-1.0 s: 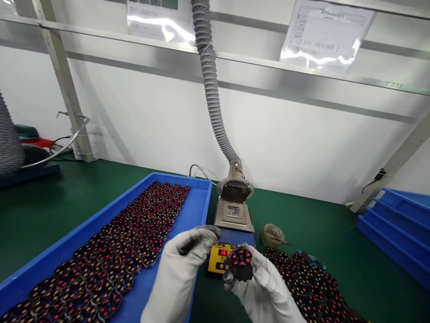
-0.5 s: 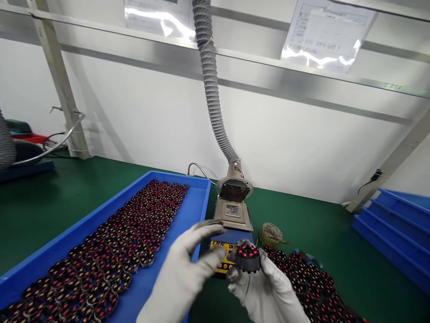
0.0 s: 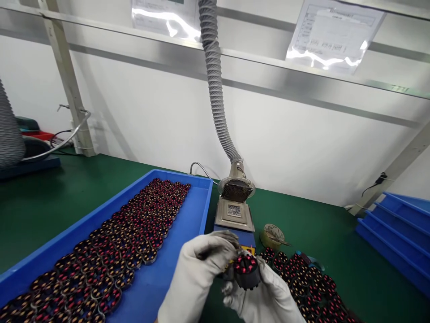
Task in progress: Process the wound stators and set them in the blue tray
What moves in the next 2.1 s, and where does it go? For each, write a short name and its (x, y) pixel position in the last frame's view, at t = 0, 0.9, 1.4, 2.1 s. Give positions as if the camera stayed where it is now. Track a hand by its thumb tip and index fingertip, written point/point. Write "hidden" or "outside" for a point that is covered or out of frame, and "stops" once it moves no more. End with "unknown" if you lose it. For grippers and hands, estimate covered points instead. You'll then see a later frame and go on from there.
left hand: (229, 247)/(228, 249) (245, 257)/(243, 234) (246, 249)/(240, 234) (224, 238)/(223, 235)
right hand: (263, 261)/(242, 256) (246, 278)/(258, 264) (245, 276)/(263, 274) (238, 279)/(255, 274)

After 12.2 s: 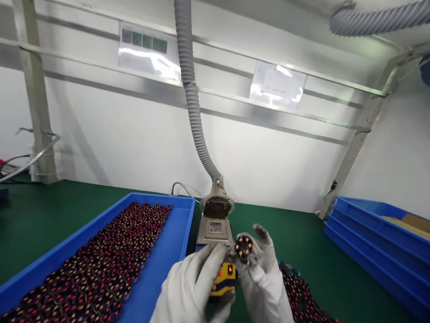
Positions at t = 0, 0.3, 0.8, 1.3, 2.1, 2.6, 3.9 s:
black stator with copper windings: (244, 248) (230, 265) (227, 265) (223, 259) (220, 257) (226, 259) (225, 262)
left hand: (222, 291)/(219, 253) (233, 279)/(234, 251) (218, 268)/(225, 250) (204, 249)/(211, 250) (218, 263)/(222, 254) (219, 276)/(228, 245) (203, 240)/(200, 233)
right hand: (249, 254)/(251, 232) (241, 266)/(237, 254) (248, 256)/(247, 240) (231, 261)/(221, 245) (222, 255)/(217, 245) (236, 251)/(224, 249) (222, 268)/(226, 262)

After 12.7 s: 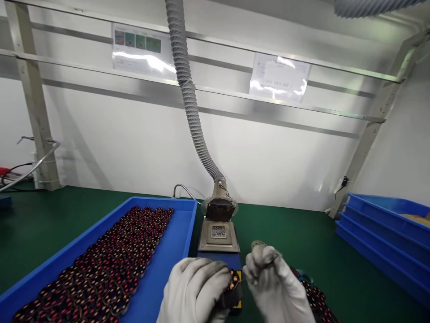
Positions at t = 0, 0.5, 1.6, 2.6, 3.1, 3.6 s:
black stator with copper windings: (230, 289) (221, 274) (220, 281) (220, 272) (219, 284) (219, 285)
left hand: (219, 289)/(228, 278) (210, 280)/(221, 271) (207, 267)/(208, 269) (208, 274)/(211, 277) (196, 257)/(197, 253) (201, 266)/(194, 253)
right hand: (267, 262)/(261, 270) (223, 280)/(219, 257) (229, 275)/(218, 264) (226, 280)/(222, 258) (218, 290)/(221, 283) (218, 292)/(223, 284)

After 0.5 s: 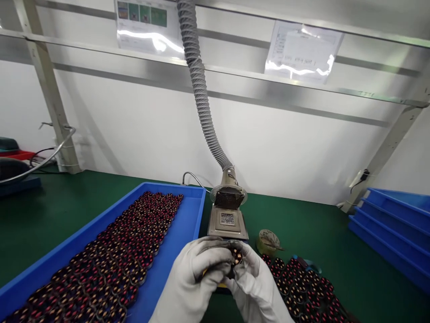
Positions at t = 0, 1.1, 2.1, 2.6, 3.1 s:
black stator with copper windings: (234, 260) (233, 267) (233, 259) (231, 269) (231, 270)
left hand: (223, 265)/(234, 257) (219, 253)/(221, 254) (221, 260)/(224, 263) (209, 243)/(209, 239) (214, 251)/(207, 239)
right hand: (236, 266)/(231, 243) (243, 262)/(231, 250) (239, 266)/(234, 244) (230, 274)/(234, 269) (230, 276)/(237, 271)

